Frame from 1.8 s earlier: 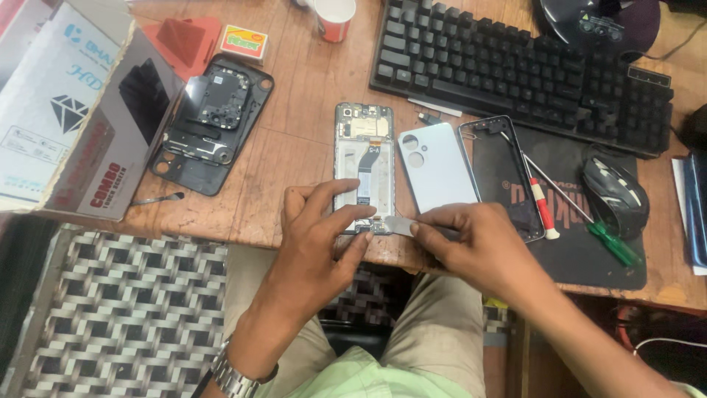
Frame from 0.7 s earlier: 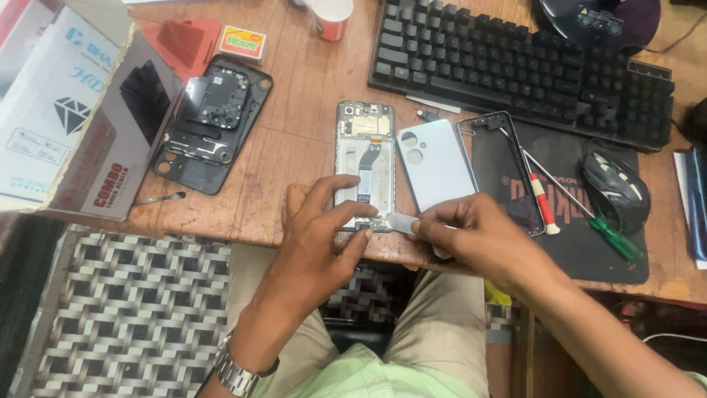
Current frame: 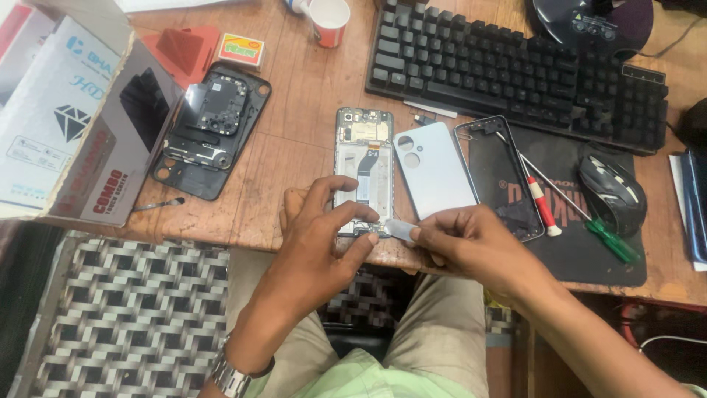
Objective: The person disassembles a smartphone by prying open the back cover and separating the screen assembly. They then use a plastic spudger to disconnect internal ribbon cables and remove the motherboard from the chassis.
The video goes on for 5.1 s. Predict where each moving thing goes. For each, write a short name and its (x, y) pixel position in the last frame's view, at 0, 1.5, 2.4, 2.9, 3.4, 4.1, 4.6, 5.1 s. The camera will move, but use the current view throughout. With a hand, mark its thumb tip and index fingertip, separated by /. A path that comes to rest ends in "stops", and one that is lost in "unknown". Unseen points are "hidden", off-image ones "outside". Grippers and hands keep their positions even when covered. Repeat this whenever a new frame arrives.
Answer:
thin flat gray pry tool: (402, 230) (404, 218) (402, 223) (395, 218) (399, 214) (443, 192) (425, 222) (436, 214)
small dark circuit board: (379, 229) (379, 229) (379, 229) (379, 229) (383, 226) (400, 222) stops
left hand: (371, 242)/(371, 224) (380, 232)/(375, 218) (373, 222)/(371, 221) (369, 252)/(373, 216) (370, 248)/(364, 231) stops
right hand: (416, 233)/(411, 252) (419, 231)/(416, 221) (423, 242)/(410, 218) (414, 226)/(409, 219) (403, 215)/(412, 231) (423, 222)/(435, 208) (408, 228)/(417, 232) (409, 223)/(416, 240)

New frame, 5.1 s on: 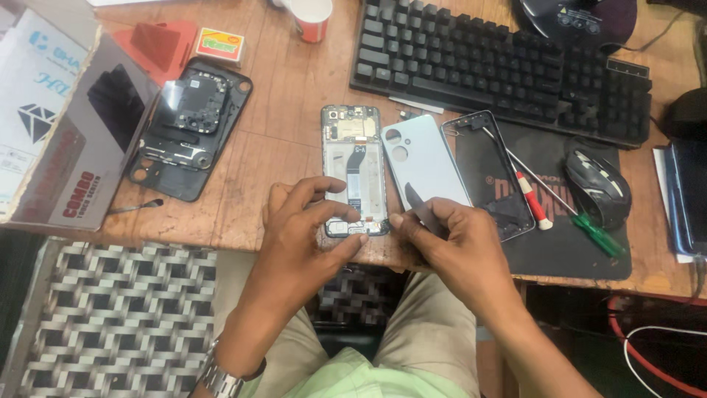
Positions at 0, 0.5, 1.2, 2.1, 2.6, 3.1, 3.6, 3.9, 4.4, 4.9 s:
opened smartphone chassis: (353, 170) (353, 170) (353, 170) (362, 168) (365, 185) (359, 180) (344, 195) (347, 193) stops
thin flat gray pry tool: (424, 211) (463, 212) (520, 218) (427, 247) (452, 216) (451, 222) (434, 188) (405, 166) (401, 167) (408, 163)
phone motherboard with metal shields: (351, 124) (351, 124) (351, 124) (356, 120) (342, 138) (334, 129) (339, 145) (346, 145) (350, 149) (353, 152)
small dark circuit board: (390, 224) (421, 209) (494, 211) (505, 212) stops
left hand: (357, 242)/(352, 221) (358, 241)/(352, 222) (361, 243)/(356, 215) (375, 239)/(364, 217) (373, 240)/(356, 213) (336, 187)/(283, 141) (326, 186)/(303, 128) (326, 181)/(308, 124) (328, 185)/(310, 127) (330, 187)/(314, 128)
right hand: (398, 221)/(405, 238) (432, 205)/(428, 210) (525, 228)/(528, 205) (425, 267)/(420, 247) (417, 227)/(402, 226) (419, 235)/(402, 226) (438, 207)/(429, 182) (415, 179)/(416, 159) (414, 182)/(411, 162) (424, 174)/(424, 157)

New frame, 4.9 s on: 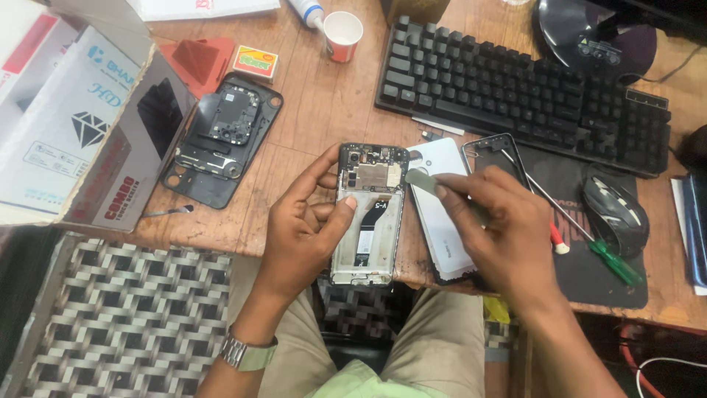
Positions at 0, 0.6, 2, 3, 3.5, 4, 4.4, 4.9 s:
thin flat gray pry tool: (429, 184) (416, 200) (420, 183) (386, 192) (384, 203) (405, 178) (413, 180) (414, 185)
phone motherboard with metal shields: (373, 169) (376, 174) (366, 174) (353, 177) (354, 178) (357, 178) (362, 178) (364, 185)
left hand: (352, 203)/(339, 146) (354, 206)/(344, 151) (351, 207)/(330, 149) (349, 210)/(317, 163) (352, 211)/(319, 166) (350, 212)/(320, 163) (352, 212)/(326, 159) (353, 220)/(359, 156)
right hand: (444, 195)/(444, 178) (428, 205)/(420, 196) (428, 208)/(435, 180) (395, 213)/(395, 191) (394, 212)/(393, 192) (421, 191)/(417, 174) (430, 191)/(423, 178) (431, 195)/(424, 180)

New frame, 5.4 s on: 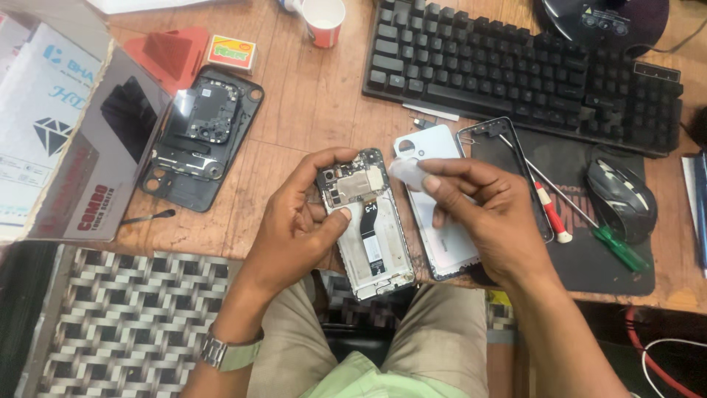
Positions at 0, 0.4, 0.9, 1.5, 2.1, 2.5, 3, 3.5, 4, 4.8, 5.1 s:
opened smartphone chassis: (367, 222) (368, 222) (365, 225) (364, 225) (367, 230) (366, 230) (365, 223) (369, 222) (371, 217) (366, 216) (362, 206)
thin flat gray pry tool: (410, 174) (433, 134) (413, 159) (411, 190) (427, 189) (458, 156) (582, 204) (582, 253) (565, 247) (417, 213) (440, 238)
phone motherboard with metal shields: (355, 180) (356, 180) (353, 182) (354, 182) (368, 173) (394, 128) (534, 160) (536, 209) (526, 213) stops
left hand: (346, 217)/(351, 155) (348, 215)/(351, 153) (347, 214)/(323, 133) (347, 214)/(338, 150) (347, 216)/(332, 142) (348, 214)/(330, 142) (348, 206)/(330, 143) (354, 205)/(337, 139) (354, 203)/(332, 135) (349, 200)/(326, 132) (343, 194)/(314, 130)
right hand: (429, 186)/(422, 168) (452, 148)/(441, 137) (385, 173)/(380, 141) (390, 206)/(370, 152) (402, 194)/(392, 160) (428, 141)/(430, 127) (564, 183)/(573, 170) (559, 238)/(570, 219) (561, 249)/(575, 209) (377, 215)/(379, 209) (394, 253)/(396, 248)

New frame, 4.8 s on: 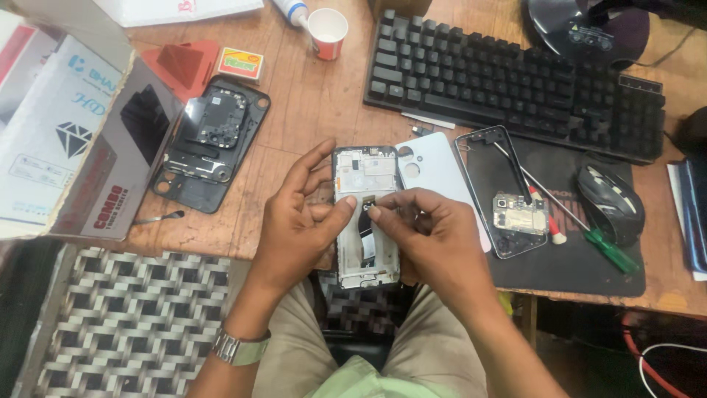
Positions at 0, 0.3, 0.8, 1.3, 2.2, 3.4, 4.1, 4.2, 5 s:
opened smartphone chassis: (367, 217) (363, 208) (363, 204) (362, 200) (362, 204) (362, 201) (361, 200) (362, 199) (374, 199)
thin flat gray pry tool: (415, 213) (437, 237) (459, 282) (443, 248) (430, 225) (457, 265) (438, 254) (441, 245) (392, 228)
left hand: (351, 202)/(329, 139) (345, 196)/(318, 137) (345, 194)/(316, 134) (344, 193)/(314, 134) (348, 192)/(314, 134) (347, 189)/(314, 130) (349, 191)/(316, 130) (348, 192)/(317, 132) (343, 193)/(328, 140)
right hand: (377, 215)/(379, 211) (393, 251)/(395, 247) (426, 280)/(419, 267) (417, 247)/(411, 241) (415, 243)/(411, 247) (432, 263)/(430, 231) (405, 255)/(407, 229) (407, 246)/(412, 218) (353, 260)/(406, 193)

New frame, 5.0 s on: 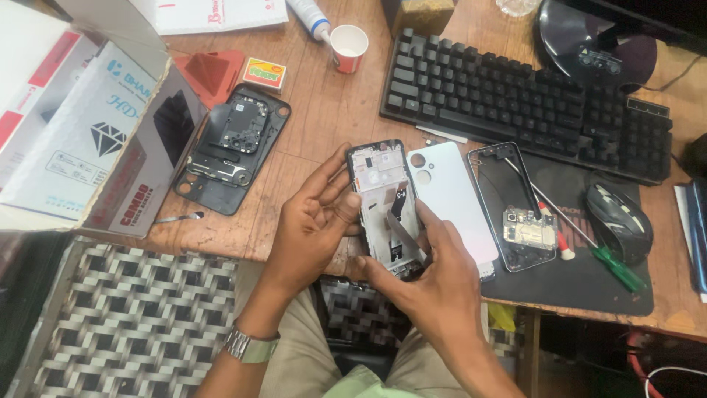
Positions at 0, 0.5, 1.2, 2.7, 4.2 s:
opened smartphone chassis: (388, 208) (377, 224) (385, 219) (356, 215) (357, 217)
thin flat gray pry tool: (404, 237) (435, 229) (461, 227) (398, 218) (530, 287)
left hand: (358, 201)/(344, 150) (363, 205)/(363, 163) (375, 233)/(396, 152) (360, 218)/(351, 141) (342, 200)/(342, 180)
right hand: (366, 267)/(419, 203) (408, 245)/(433, 199) (438, 237)/(447, 210) (410, 246)/(408, 210) (521, 289)/(536, 269)

